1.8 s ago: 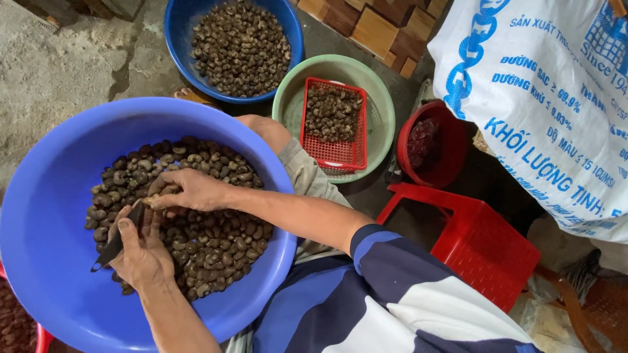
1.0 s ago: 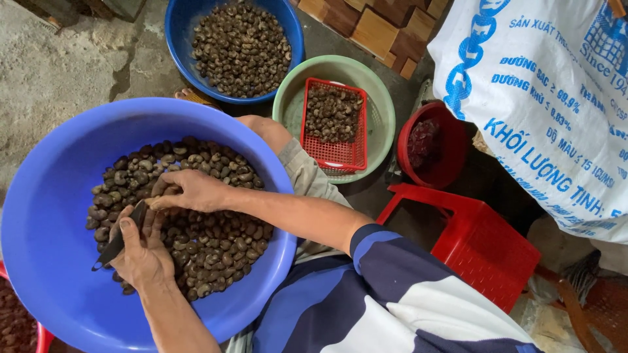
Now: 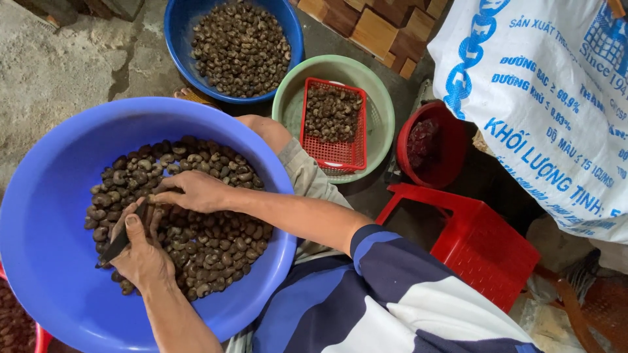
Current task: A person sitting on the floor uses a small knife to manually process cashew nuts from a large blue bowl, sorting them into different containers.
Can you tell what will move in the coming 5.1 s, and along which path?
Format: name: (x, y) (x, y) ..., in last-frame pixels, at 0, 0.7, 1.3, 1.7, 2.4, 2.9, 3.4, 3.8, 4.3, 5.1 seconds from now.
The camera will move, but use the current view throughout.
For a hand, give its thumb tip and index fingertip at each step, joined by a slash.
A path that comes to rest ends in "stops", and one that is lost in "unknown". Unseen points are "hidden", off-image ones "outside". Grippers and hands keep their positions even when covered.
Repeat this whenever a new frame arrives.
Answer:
cashew nut: (151, 198) (154, 200) (153, 196) (152, 196) (271, 97) hidden hidden hidden hidden hidden
right hand: (159, 198)/(161, 201) (160, 203)/(154, 200) (158, 199)/(154, 190) (156, 199)/(152, 190) (273, 104)/(273, 91) (286, 101)/(286, 96) (185, 185)/(177, 183) (175, 190)/(168, 176) (157, 207)/(165, 181) (156, 211)/(159, 187)

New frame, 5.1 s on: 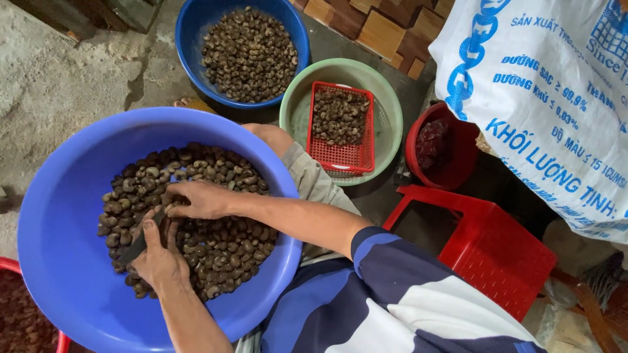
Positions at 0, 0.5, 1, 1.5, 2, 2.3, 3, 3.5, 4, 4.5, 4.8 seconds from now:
right hand: (165, 214)/(168, 192) (166, 210)/(166, 199) (167, 212)/(168, 188) (169, 214)/(167, 184) (176, 214)/(162, 187) (176, 213)/(160, 186) (177, 212)/(166, 183) (174, 212)/(166, 178) (171, 210)/(168, 179) (174, 207)/(171, 185) (172, 210)/(168, 195)

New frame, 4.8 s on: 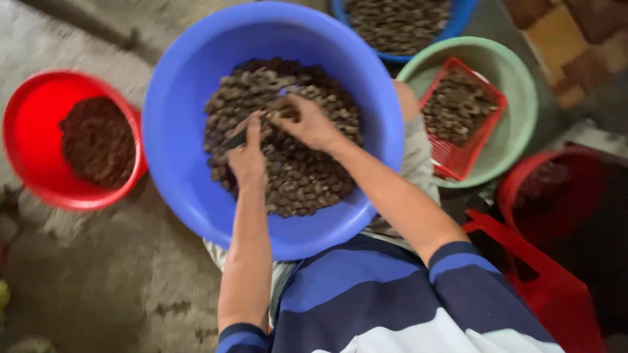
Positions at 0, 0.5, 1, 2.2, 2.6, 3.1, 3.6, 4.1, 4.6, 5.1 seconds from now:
small dark knife: (238, 138) (239, 135) (240, 138) (244, 139) (243, 138) (228, 147) (236, 141) stops
left hand: (250, 119)/(252, 115) (253, 118)/(256, 113) (255, 120)/(261, 112) (259, 120)/(266, 111) (258, 120)/(265, 111) (255, 121)/(257, 118) (248, 128)/(252, 119) stops

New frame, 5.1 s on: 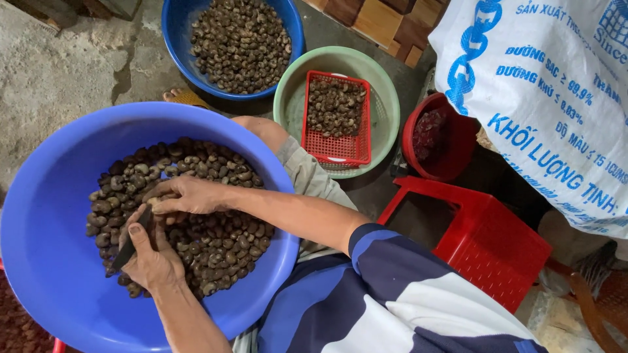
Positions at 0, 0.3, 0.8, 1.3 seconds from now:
cashew nut: (154, 204) (153, 205) (153, 199) (282, 90)
left hand: (132, 229)/(135, 217) (132, 229)/(134, 218) (133, 228)/(135, 218) (137, 217)/(140, 209)
right hand: (156, 209)/(147, 201) (154, 210)/(147, 199) (153, 208)/(147, 195) (276, 108)/(275, 81)

